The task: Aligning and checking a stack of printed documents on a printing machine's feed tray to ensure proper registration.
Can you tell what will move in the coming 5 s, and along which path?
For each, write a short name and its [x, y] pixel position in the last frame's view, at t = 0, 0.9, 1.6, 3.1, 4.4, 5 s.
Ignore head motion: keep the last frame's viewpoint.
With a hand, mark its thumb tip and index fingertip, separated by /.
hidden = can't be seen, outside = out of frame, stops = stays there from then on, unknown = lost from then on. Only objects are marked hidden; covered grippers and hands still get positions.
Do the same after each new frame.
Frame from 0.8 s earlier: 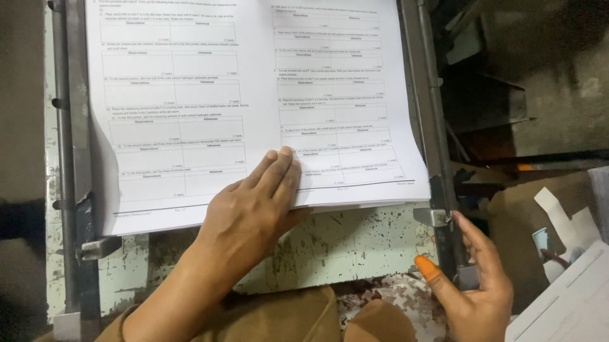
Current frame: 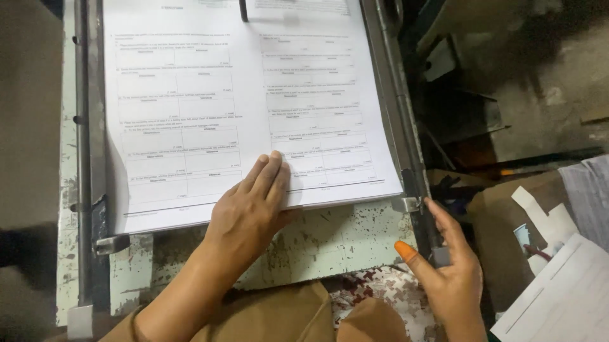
stack of printed sheets: [249, 100] [205, 134] [167, 145] [190, 101] [149, 101] [148, 103]
left hand: [286, 206]/[285, 167] [270, 207]/[286, 170] [298, 196]/[286, 167] [46, 335]/outside [95, 327]/[81, 250] [69, 305]/[107, 257]
right hand: [400, 249]/[428, 203] [394, 270]/[424, 220] [216, 299]/[189, 257] [184, 242]/[148, 187] [165, 193]/[159, 158] [169, 193]/[164, 161]

